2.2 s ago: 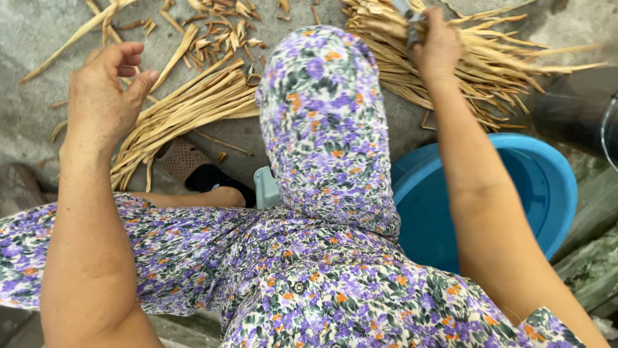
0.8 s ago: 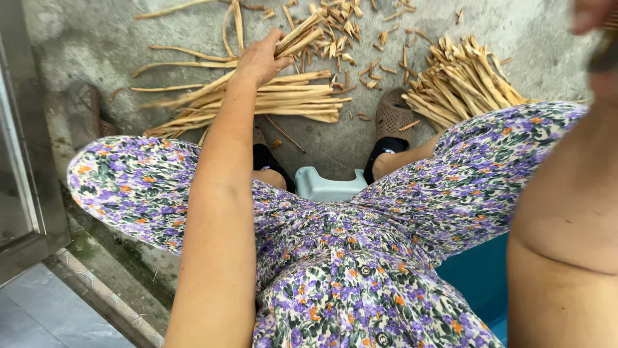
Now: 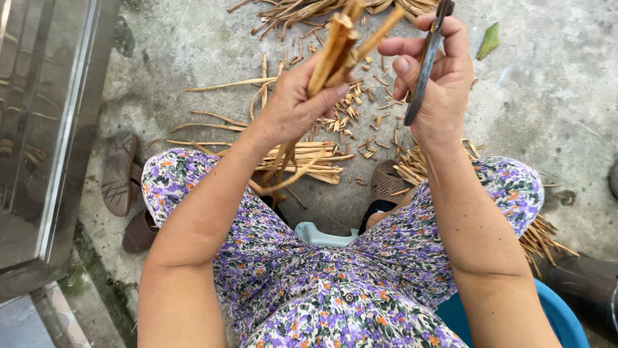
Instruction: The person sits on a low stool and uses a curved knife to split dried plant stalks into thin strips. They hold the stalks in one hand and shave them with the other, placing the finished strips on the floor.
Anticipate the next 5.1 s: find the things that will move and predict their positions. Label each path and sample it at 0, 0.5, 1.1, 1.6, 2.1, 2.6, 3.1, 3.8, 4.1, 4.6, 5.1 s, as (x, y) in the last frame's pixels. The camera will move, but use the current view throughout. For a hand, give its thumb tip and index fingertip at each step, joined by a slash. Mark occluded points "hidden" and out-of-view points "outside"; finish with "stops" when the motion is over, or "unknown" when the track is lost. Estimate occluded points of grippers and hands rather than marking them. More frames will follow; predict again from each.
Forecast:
metal scissors: (432, 48) (452, 49) (425, 53) (372, 76) (366, 81) (417, 61) (418, 59) (428, 58) (384, 78) (366, 81) (368, 85)
bunch of dried stalks: (311, 95) (326, 94) (334, 96) (317, 83) (319, 87) (324, 94) (342, 110) (338, 109) (327, 101) stops
left hand: (345, 91)/(347, 74) (361, 87)/(365, 72) (362, 83)/(361, 73) (337, 55)/(336, 44) (340, 62)/(339, 51) (342, 65)/(345, 55) (374, 104)/(367, 71) (364, 100)/(368, 93) (344, 73)/(342, 55) (345, 68)/(336, 41) (349, 74)/(339, 50)
right hand: (399, 58)/(423, 33) (406, 68)/(429, 19) (383, 75)/(415, 26) (349, 123)/(375, 59) (346, 120)/(372, 65) (369, 92)/(399, 50) (373, 82)/(402, 47) (383, 82)/(413, 41) (349, 111)/(383, 57) (335, 115)/(367, 63) (339, 116)/(361, 77)

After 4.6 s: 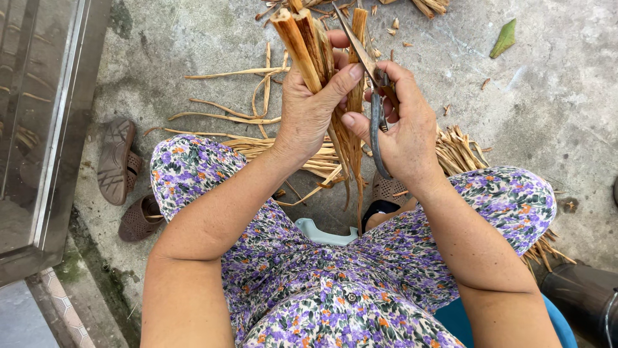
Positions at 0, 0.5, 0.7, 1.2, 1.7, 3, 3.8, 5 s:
metal scissors: (377, 85) (378, 89) (394, 79) (416, 82) (435, 74) (417, 76) (376, 91) (420, 76)
bunch of dried stalks: (336, 102) (340, 103) (341, 106) (347, 116) (358, 118) (335, 103) (335, 102) (354, 111)
left hand: (357, 71)/(348, 42) (360, 77)/(351, 51) (360, 76)/(360, 54) (372, 93)/(380, 78) (376, 107)/(388, 79) (357, 83)/(358, 75) (349, 68)/(351, 63) (389, 124)/(377, 77)
right hand: (344, 118)/(379, 66) (348, 118)/(371, 79) (364, 105)/(380, 78) (373, 102)/(399, 73) (390, 94)/(412, 62) (370, 103)/(407, 57) (345, 123)/(373, 77) (380, 94)/(402, 62)

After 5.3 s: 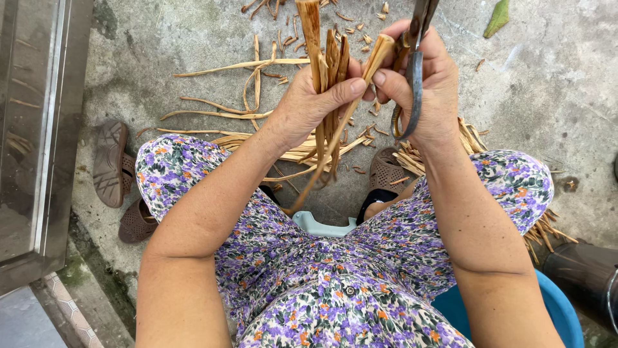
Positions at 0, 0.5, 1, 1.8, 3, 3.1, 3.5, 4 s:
metal scissors: (413, 51) (414, 50) (366, 72) (387, 60) (401, 47) (416, 41) (408, 43) (361, 68)
bunch of dried stalks: (333, 100) (334, 100) (324, 90) (324, 90) (325, 104) (325, 105) (328, 100) (317, 89)
left hand: (360, 85)/(361, 79) (361, 81)/(362, 75) (332, 50)/(334, 46) (334, 50)/(341, 49) (351, 84)/(354, 66) (354, 84)/(356, 69) (351, 70)/(349, 69) (331, 48)/(331, 42)
right hand: (376, 73)/(390, 36) (369, 71)/(395, 35) (334, 108)/(361, 54) (352, 85)/(369, 63) (362, 75)/(382, 38) (369, 66)/(393, 30) (361, 75)/(387, 35) (330, 107)/(359, 53)

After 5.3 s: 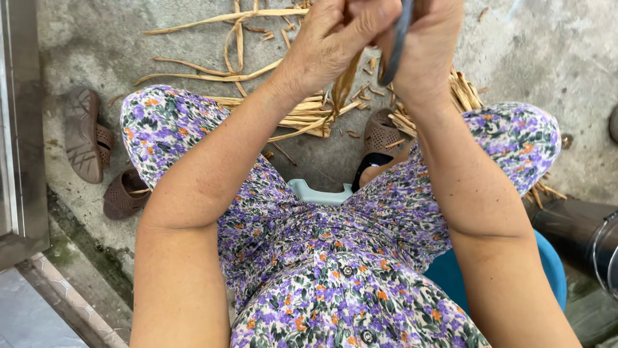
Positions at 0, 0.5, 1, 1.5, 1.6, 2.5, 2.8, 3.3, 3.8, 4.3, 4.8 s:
metal scissors: (398, 34) (464, 77) (506, 104) (501, 92) (499, 89) (483, 57) (407, 13) outside outside outside outside
bunch of dried stalks: (352, 53) (478, 108) (561, 145) (512, 164) (508, 148) hidden hidden hidden hidden hidden hidden
bunch of dried stalks: hidden hidden hidden hidden hidden (268, 78) (261, 47) (282, 31) (327, 16) (332, 14) (321, 22)
left hand: (385, 18)/outside (334, 56)/(333, 21) (299, 62)/(300, 41) (274, 68)/(264, 61) (275, 78)/(273, 68) (294, 78)/(290, 67) (295, 44)/(293, 40) (306, 37)/(313, 33) (342, 24)/(353, 25) (351, 14)/outside (342, 11)/(345, 9)

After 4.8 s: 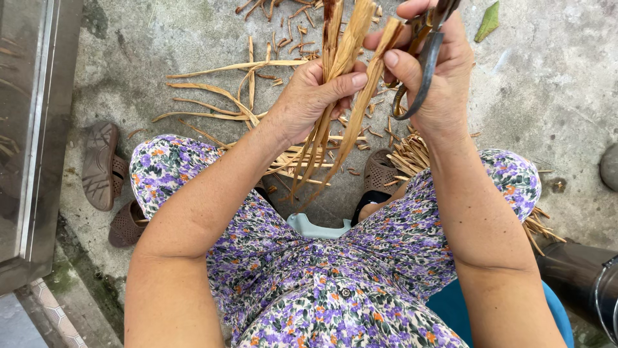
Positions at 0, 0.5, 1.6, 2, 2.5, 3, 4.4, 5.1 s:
metal scissors: (430, 41) (385, 57) (411, 56) (406, 49) (411, 46) (361, 71) (418, 50) (405, 53)
bunch of dried stalks: (336, 87) (320, 76) (323, 83) (343, 86) (332, 87) (316, 83) (326, 86) (324, 89)
left hand: (359, 76)/(362, 73) (334, 51)/(338, 39) (334, 55)/(344, 33) (352, 77)/(368, 51) (365, 84)/(363, 68) (329, 57)/(333, 47) (362, 95)/(352, 62) (352, 79)/(356, 73)
right hand: (389, 54)/(409, 13) (347, 87)/(376, 28) (363, 66)/(388, 43) (359, 61)/(392, 31) (364, 59)/(397, 29) (329, 102)/(354, 57) (371, 65)/(401, 39) (357, 69)/(389, 32)

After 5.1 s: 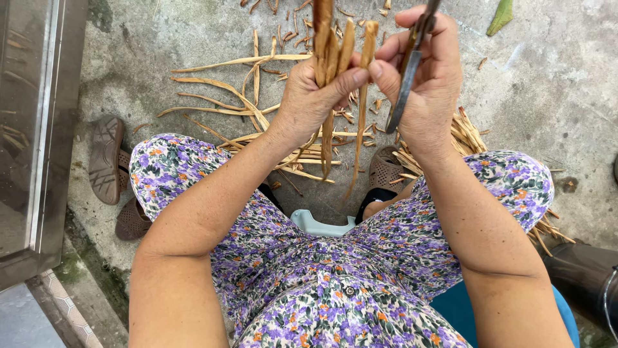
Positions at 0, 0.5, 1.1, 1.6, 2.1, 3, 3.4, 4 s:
metal scissors: (414, 48) (371, 71) (398, 55) (427, 41) (426, 41) (383, 59) (374, 61) (396, 56)
bunch of dried stalks: (330, 85) (319, 75) (324, 79) (356, 97) (335, 97) (313, 70) (308, 68) (285, 63)
left hand: (360, 75)/(363, 69) (342, 55)/(342, 48) (342, 54)/(347, 46) (387, 108)/(381, 76) (360, 84)/(362, 76) (340, 48)/(329, 34) (344, 50)/(327, 33) (326, 39)/(315, 25)
right hand: (365, 65)/(399, 26) (338, 102)/(367, 53) (358, 73)/(377, 50) (380, 55)/(414, 15) (376, 64)/(404, 22) (347, 86)/(363, 44) (346, 92)/(360, 51) (367, 87)/(381, 44)

